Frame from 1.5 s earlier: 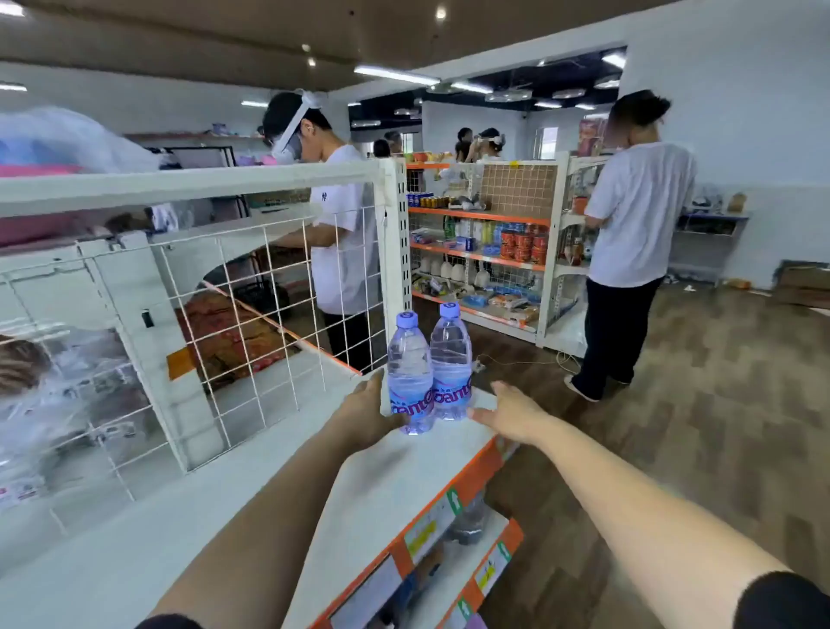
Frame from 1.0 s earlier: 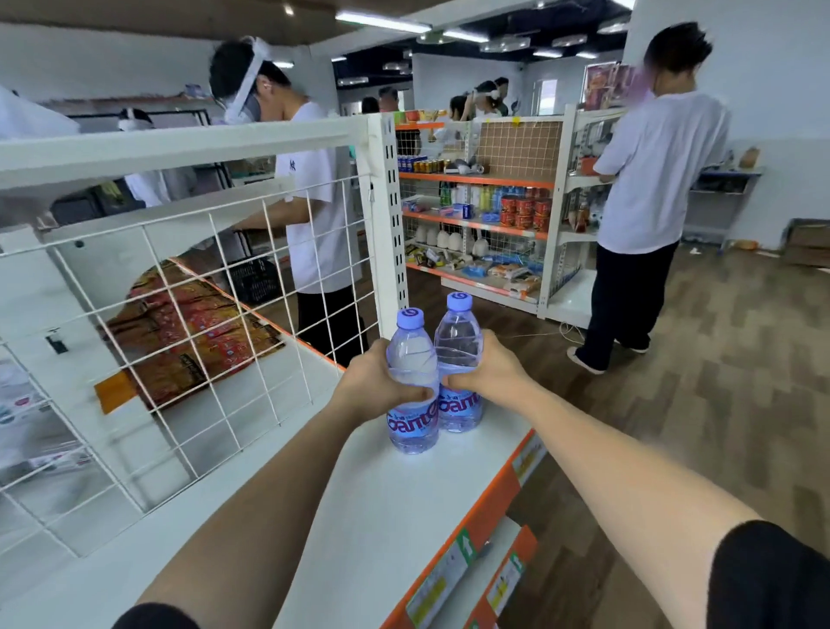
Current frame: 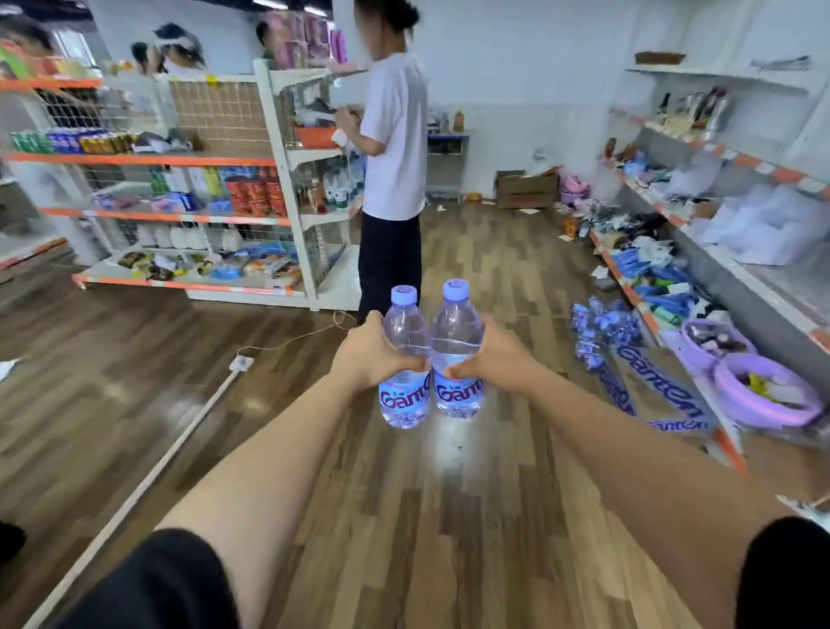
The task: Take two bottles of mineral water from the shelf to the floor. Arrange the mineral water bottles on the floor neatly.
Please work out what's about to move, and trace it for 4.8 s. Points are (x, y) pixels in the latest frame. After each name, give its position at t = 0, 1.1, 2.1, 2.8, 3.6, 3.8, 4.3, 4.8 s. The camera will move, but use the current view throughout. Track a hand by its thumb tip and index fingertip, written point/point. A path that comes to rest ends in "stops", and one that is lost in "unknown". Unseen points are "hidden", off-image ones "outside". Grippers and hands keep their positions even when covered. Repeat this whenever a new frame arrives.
Ganten water bottle: (403, 361) (588, 246) (611, 236) (610, 306) (600, 368) stops
Ganten water bottle: (456, 350) (618, 241) (630, 237) (623, 315) (603, 377) stops
left hand: (435, 361)/(395, 334) (600, 242)/(592, 233) (615, 230)/(620, 228) (608, 301)/(619, 302) (593, 365)/(605, 359) (592, 365)/(604, 359) (604, 344)/(614, 345) (635, 325)/(650, 321)
right hand: (441, 374)/(447, 332) (604, 244)/(622, 241) (617, 233)/(640, 241) (613, 311)/(630, 321) (594, 373)/(611, 381) (592, 374)/(609, 383) (622, 336)/(634, 343) (639, 338)/(655, 344)

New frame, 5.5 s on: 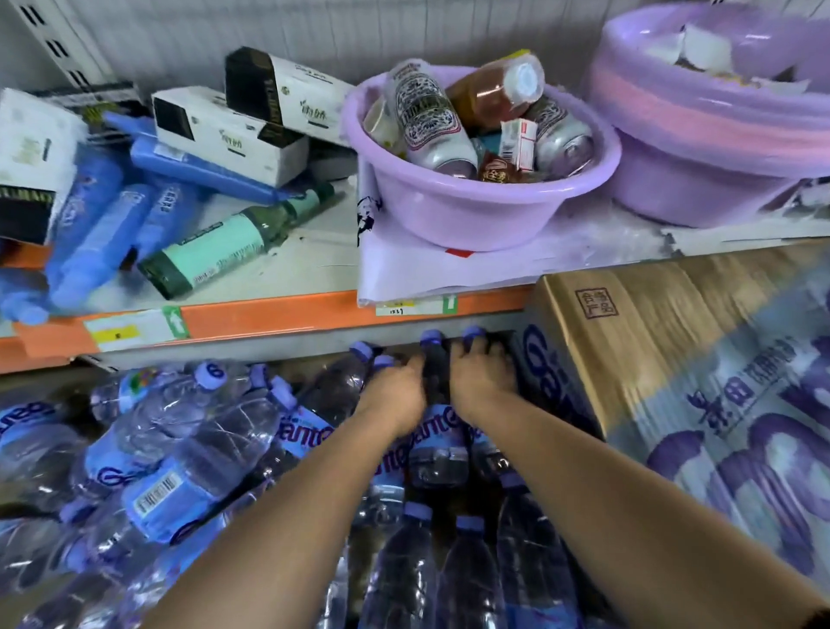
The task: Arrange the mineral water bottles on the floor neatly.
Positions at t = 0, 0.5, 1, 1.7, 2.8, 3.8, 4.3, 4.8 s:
Ganten water bottle: (437, 415) (433, 433) (426, 439) (427, 371) (425, 347) stops
Ganten water bottle: (486, 441) (495, 440) (497, 451) (482, 363) (495, 340) stops
Ganten water bottle: (469, 581) (469, 581) (469, 581) (469, 581) (466, 625) (450, 514) (443, 440) (445, 425)
Ganten water bottle: (534, 564) (534, 564) (534, 564) (534, 564) outside (542, 574) (516, 457) (510, 434)
left hand: (421, 382)/(419, 358) (445, 370)/(413, 363) (440, 353)/(413, 348) (453, 331)/(418, 302) (499, 527)/(484, 494) (456, 447)/(441, 433) (463, 405)/(444, 365) (463, 404)/(461, 359)
right hand: (460, 381)/(465, 343) (455, 387)/(458, 373) (459, 382)/(488, 377) (489, 322)/(489, 294) (514, 538)/(515, 528) (500, 449)/(536, 467) (493, 426)/(510, 380) (511, 398)/(521, 349)

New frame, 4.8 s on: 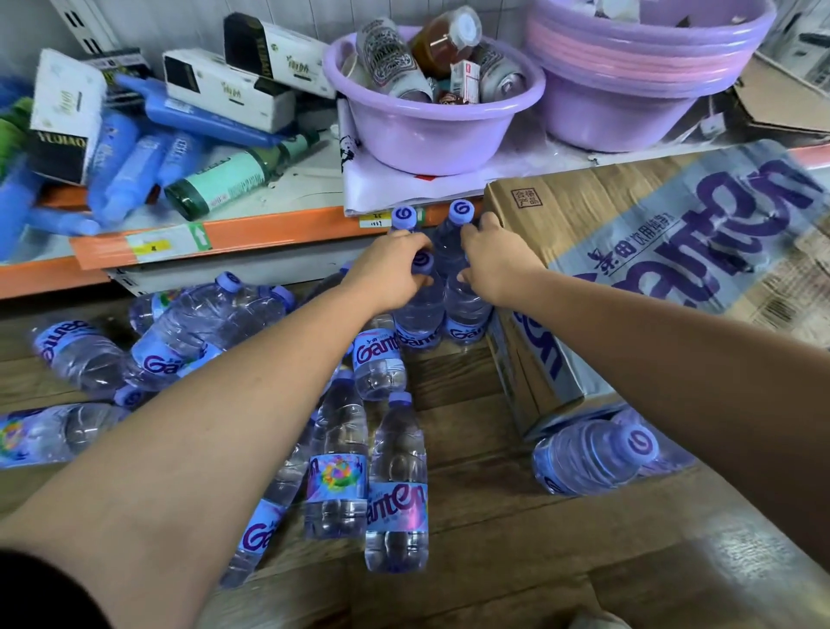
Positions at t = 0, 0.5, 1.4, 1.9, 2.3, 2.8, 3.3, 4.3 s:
Ganten water bottle: (419, 305) (408, 285) stops
Ganten water bottle: (467, 301) (467, 273) stops
Ganten water bottle: (327, 285) (311, 320) (304, 310) (296, 305) (280, 303) (355, 309) (410, 348) (366, 319)
Ganten water bottle: (377, 353) (377, 353) (375, 357) (374, 355) (364, 339) (415, 353) (469, 345) (483, 344)
Ganten water bottle: (337, 460) (337, 460) (337, 460) (337, 460) (337, 460) (337, 460) (337, 460) (442, 445)
left hand: (429, 276)/(427, 247) (366, 277)/(354, 260) (348, 279)/(323, 291) (343, 278)/(323, 286) (321, 258)/(304, 260) (388, 276)/(355, 259) (433, 292)/(386, 281) (389, 273)/(357, 259)
right hand: (465, 270)/(472, 237) (399, 263)/(404, 257) (346, 325)/(358, 289) (332, 312)/(367, 274) (318, 273)/(349, 257) (381, 320)/(413, 291) (450, 318)/(475, 288) (423, 365)/(431, 372)

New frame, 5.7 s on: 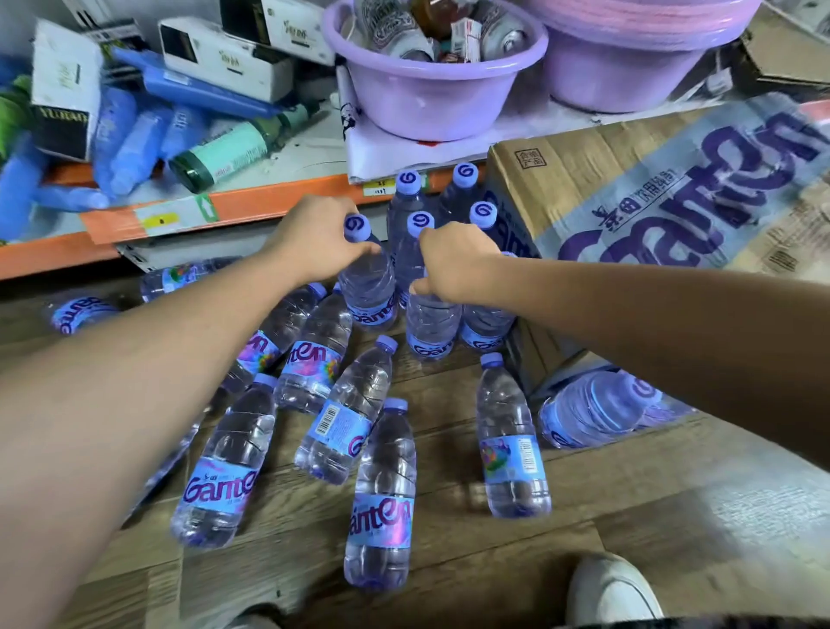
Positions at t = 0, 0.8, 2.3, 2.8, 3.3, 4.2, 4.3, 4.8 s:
Ganten water bottle: (367, 275) (363, 260) (360, 228) (344, 220) (341, 197) (345, 212) stops
Ganten water bottle: (511, 438) (468, 449) (386, 325) (340, 288) (344, 253) stops
left hand: (381, 246)/(355, 232) (371, 229)/(340, 215) (374, 203)/(362, 187) (357, 211)/(357, 185) (336, 214)/(344, 204) (328, 254)/(323, 228) (331, 269)/(324, 240) (351, 300)/(340, 282)
right hand: (408, 278)/(436, 259) (447, 383)/(437, 368) (362, 330)/(364, 319) (319, 279)/(335, 258) (335, 229)/(347, 210) (352, 258)/(350, 226) (347, 300)/(338, 279) (361, 356)/(362, 354)

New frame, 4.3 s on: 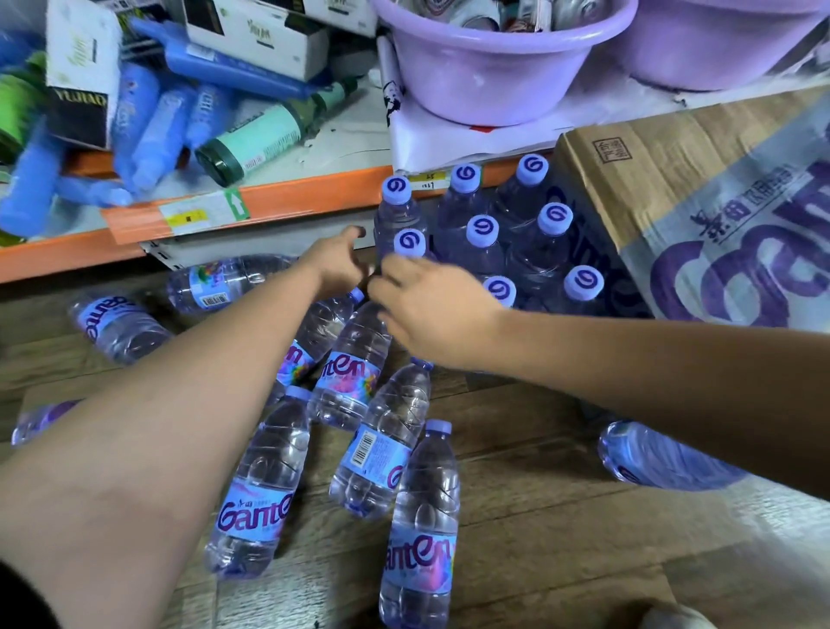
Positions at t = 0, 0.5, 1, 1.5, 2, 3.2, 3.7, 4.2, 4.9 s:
Ganten water bottle: (381, 441) (378, 446) (373, 445) (409, 350) (420, 345) (419, 337) stops
Ganten water bottle: (351, 367) (353, 372) (340, 369) (336, 366) (339, 345) (359, 311) (360, 315) (363, 322) (385, 411)
Ganten water bottle: (420, 529) (420, 529) (420, 529) (420, 529) (420, 529) (420, 533) (422, 533) (404, 530) (551, 427)
left hand: (372, 274)/(362, 239) (391, 307)/(377, 283) (383, 306)/(370, 293) (361, 305)/(357, 293) (355, 298)/(357, 286) (361, 273)/(356, 252) (374, 285)/(365, 257) (354, 311)/(365, 274) (396, 380)/(377, 352)
right hand: (395, 317)/(384, 292) (403, 370)/(402, 365) (378, 359)/(379, 366) (386, 311)/(379, 319) (410, 304)/(402, 286) (419, 419)/(403, 387) (425, 433)/(427, 435) (397, 440)/(422, 446) (517, 396)/(524, 383)

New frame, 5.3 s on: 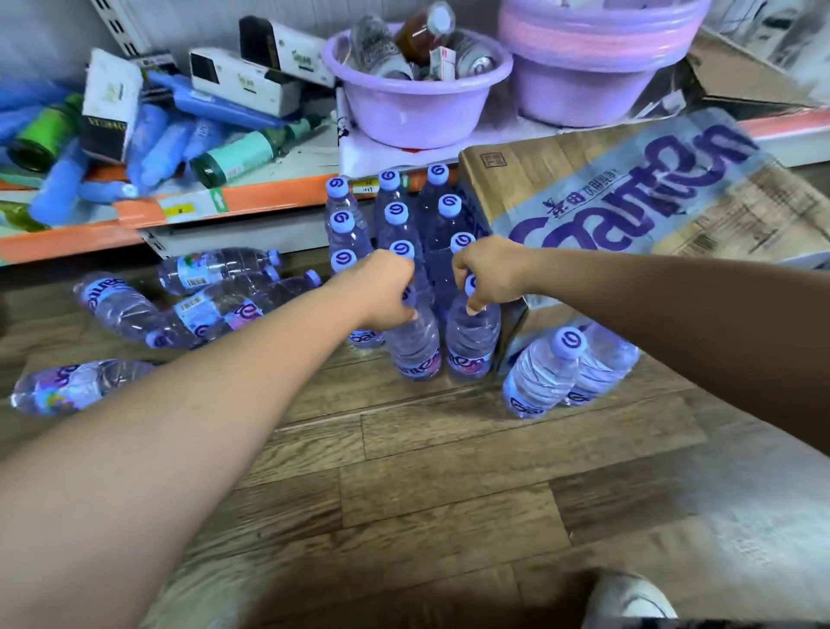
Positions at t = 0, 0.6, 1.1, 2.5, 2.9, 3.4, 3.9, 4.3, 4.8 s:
Ganten water bottle: (259, 306) (259, 306) (259, 306) (262, 325) (259, 318) (278, 270) (290, 231) (295, 233) (292, 207)
Ganten water bottle: (207, 311) (207, 311) (207, 311) (226, 325) (176, 354) (208, 289) (258, 257) (265, 256) (295, 271)
left hand: (413, 312)/(395, 301) (437, 302)/(411, 289) (382, 306)/(365, 284) (247, 304)/(258, 294) (238, 321)/(249, 305) (195, 255)/(180, 250) (253, 226)/(243, 209) (266, 230)/(251, 213) (306, 227)/(273, 221)
right hand: (466, 312)/(464, 290) (476, 304)/(466, 287) (348, 240)/(344, 227) (289, 262)/(296, 263) (253, 254)/(262, 247) (264, 231)/(263, 212) (276, 199)/(279, 180) (287, 209)/(288, 187) (302, 211)/(285, 187)

